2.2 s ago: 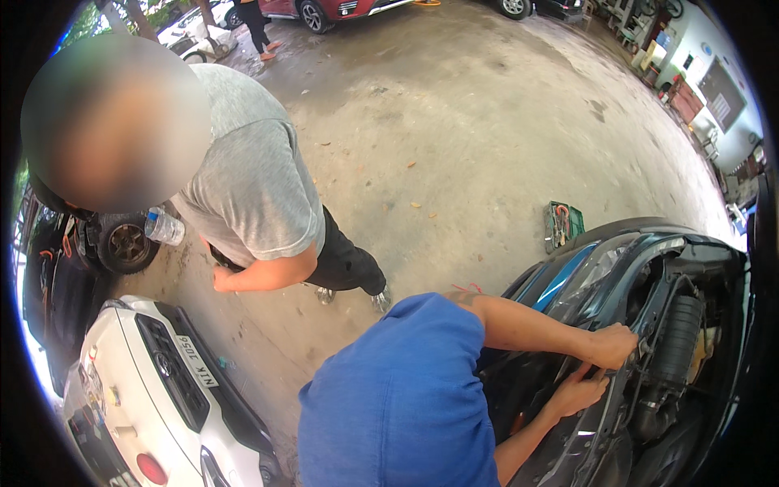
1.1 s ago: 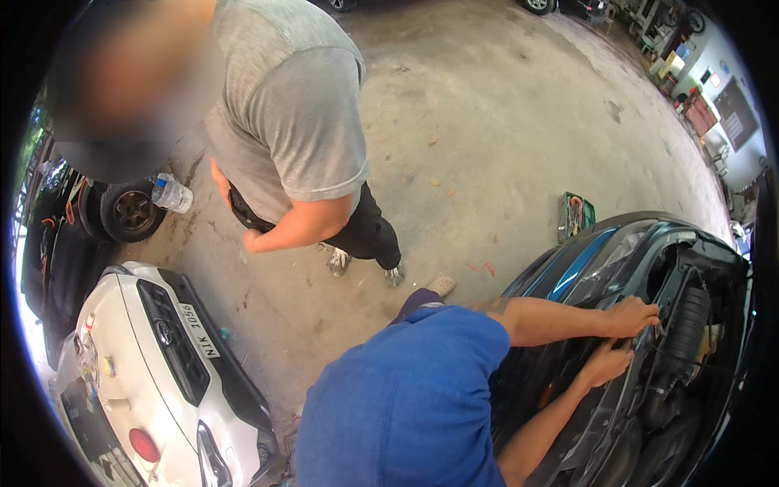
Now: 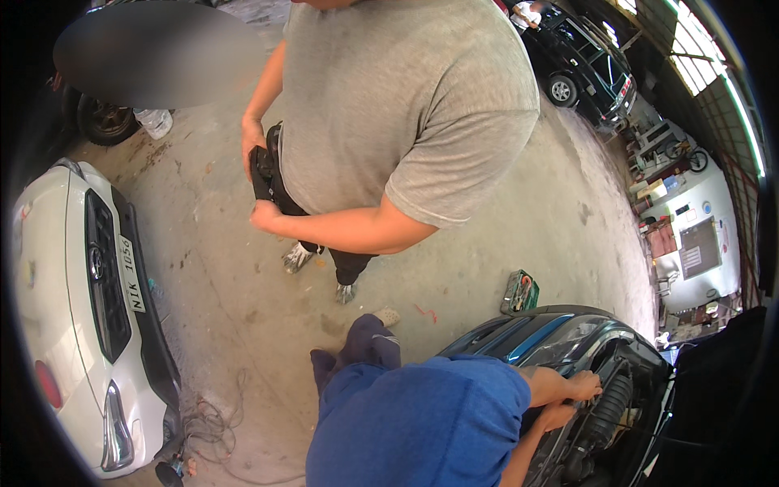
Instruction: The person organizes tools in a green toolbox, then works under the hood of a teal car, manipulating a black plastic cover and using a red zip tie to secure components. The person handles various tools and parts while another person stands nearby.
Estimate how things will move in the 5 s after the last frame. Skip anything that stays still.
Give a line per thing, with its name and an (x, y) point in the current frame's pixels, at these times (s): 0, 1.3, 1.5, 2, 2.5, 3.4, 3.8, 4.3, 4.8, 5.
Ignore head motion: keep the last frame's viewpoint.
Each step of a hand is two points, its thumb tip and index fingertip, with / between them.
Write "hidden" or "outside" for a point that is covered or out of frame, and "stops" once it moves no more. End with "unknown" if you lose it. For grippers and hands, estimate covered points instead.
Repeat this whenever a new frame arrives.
left hand: (600, 392)/(592, 392) (599, 387)/(593, 394) (600, 390)/(592, 393) (580, 393)/(579, 389) (597, 380)/(587, 372) (589, 384)/(589, 381) (587, 385)/(590, 385) (576, 396)/(583, 397) (591, 396)/(594, 384) (586, 399)/(584, 389)

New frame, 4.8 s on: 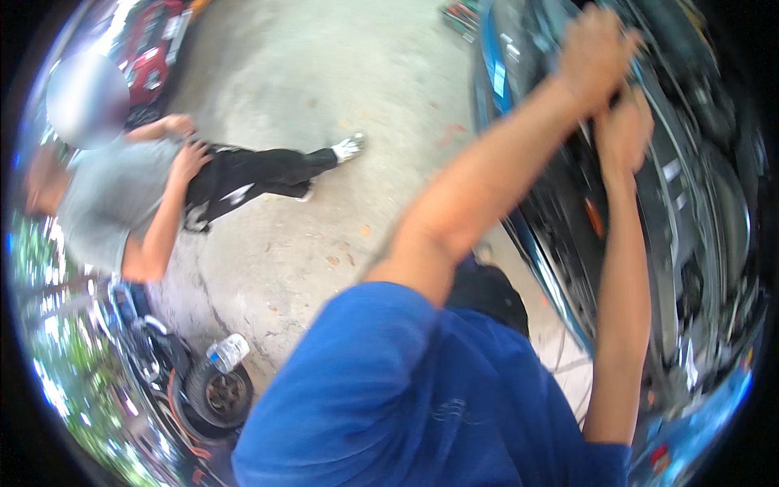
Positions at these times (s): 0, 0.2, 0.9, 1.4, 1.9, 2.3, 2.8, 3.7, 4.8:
small silver hex key: hidden (635, 41) (616, 40) (603, 40) (605, 41) (607, 42) (609, 43) (607, 48) hidden
left hand: (637, 46)/(618, 26) (637, 53)/(618, 42) (620, 44)/(593, 36) (601, 32)/(593, 48) (583, 37)/(570, 34) (579, 28)/(576, 24) (596, 18)/(601, 35) (608, 37)/(603, 45) (605, 39)/(586, 29)
right hand: (593, 87)/(616, 84) (598, 90)/(620, 80) (586, 82)/(605, 89) (579, 79)/(597, 86) (579, 78)/(596, 86) (577, 80)/(595, 85) (583, 80)/(605, 81) stops

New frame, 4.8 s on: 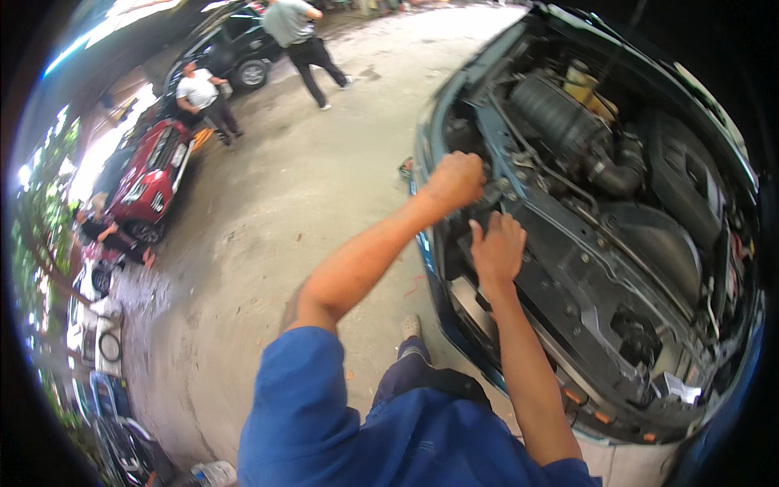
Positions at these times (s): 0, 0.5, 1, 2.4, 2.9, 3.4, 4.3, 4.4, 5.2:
small silver hex key: hidden (490, 176) (484, 168) (480, 197) (475, 169) (472, 173) (478, 166) stops
left hand: (483, 182)/(467, 181) (466, 192)/(476, 187) (473, 189)/(481, 184) (484, 185)/(486, 188) (476, 175)/(467, 179) (473, 177)/(464, 190) (474, 187)/(456, 197) (474, 190)/(455, 198) (459, 186)/(462, 181)

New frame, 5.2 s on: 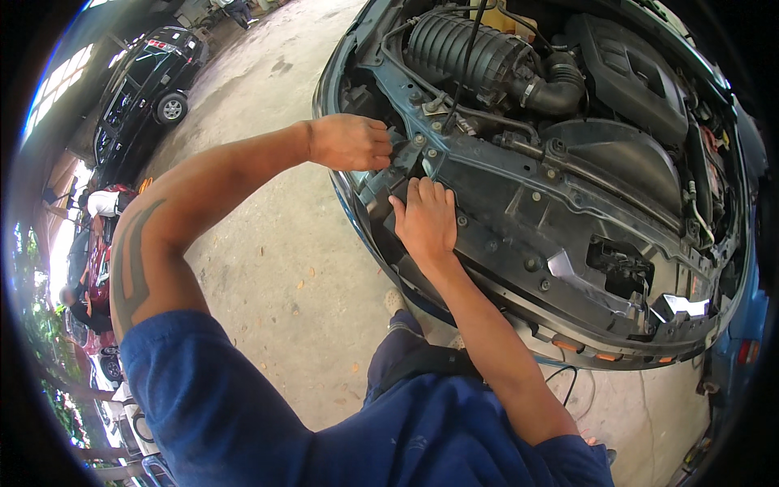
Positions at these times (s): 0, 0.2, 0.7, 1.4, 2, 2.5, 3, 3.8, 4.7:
left hand: (367, 164)/(368, 158) (373, 155)/(361, 151) (375, 151)/(362, 170) (376, 155)/(362, 174) (370, 162)/(360, 177) (400, 157)/(398, 169) (401, 167)/(391, 171) (377, 168)/(376, 161) (378, 158)/(363, 175)
right hand: (394, 199)/(412, 184) (393, 201)/(410, 185) (390, 196)/(408, 178) (390, 196)/(405, 177) (389, 196)/(405, 177) (402, 188)/(417, 166) (402, 189)/(418, 169) (394, 195)/(410, 174) (391, 195)/(408, 174)

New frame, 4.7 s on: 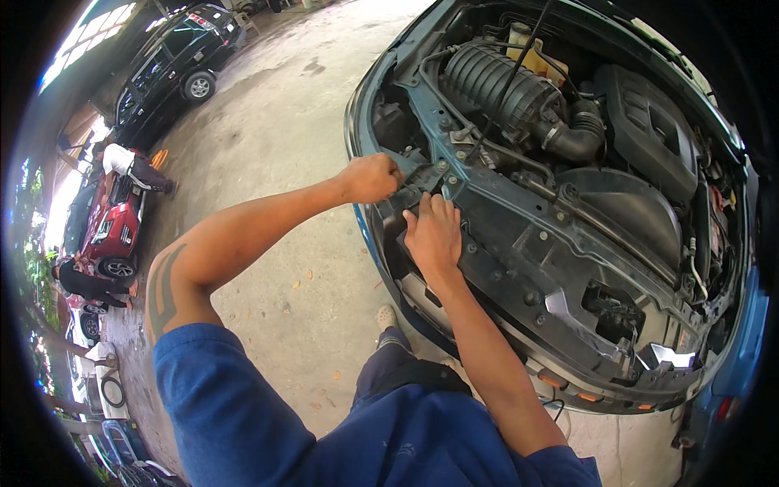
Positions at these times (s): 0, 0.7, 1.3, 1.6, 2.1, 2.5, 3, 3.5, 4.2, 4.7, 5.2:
left hand: (401, 175)/(384, 190) (403, 186)/(389, 189) (390, 183)/(389, 180) (396, 184)/(391, 179) (402, 179)/(383, 194) (401, 176)/(383, 193) (400, 176)/(384, 189) (407, 183)/(406, 178) (392, 190)/(403, 178) (389, 190)/(400, 184) (390, 190)/(397, 182)

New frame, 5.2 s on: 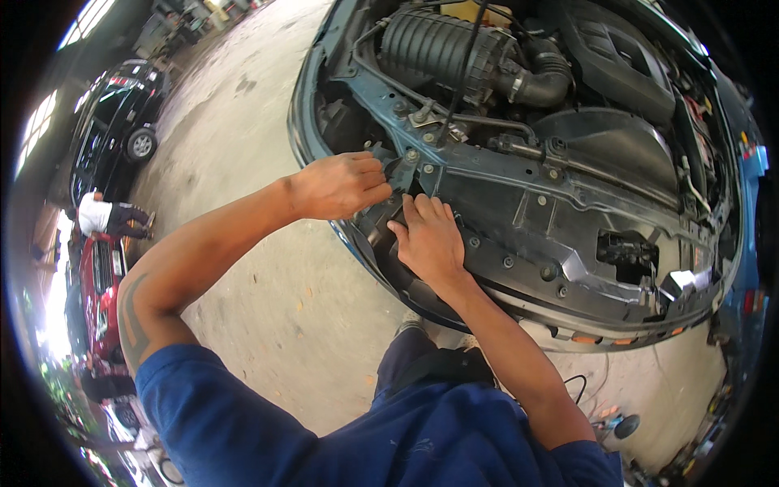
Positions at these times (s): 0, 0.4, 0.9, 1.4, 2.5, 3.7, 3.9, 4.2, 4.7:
small silver hex key: hidden hidden hidden hidden (651, 356) (703, 269) (700, 270) stops
left hand: (364, 204)/(368, 194) (367, 199)/(368, 191) (375, 179)/(377, 174) (421, 357)/(428, 352) (652, 349)/(649, 348) (702, 269)/(698, 272) (700, 273)/(696, 274) (702, 279)/(696, 280) (698, 272)/(692, 275)
right hand: (394, 226)/(407, 201) (396, 229)/(411, 201) (396, 224)/(411, 193) (517, 375)/(519, 363) (657, 362)/(650, 356) (709, 281)/(702, 274) (700, 280)/(698, 273) (695, 287)/(694, 279) (695, 291)/(693, 280)

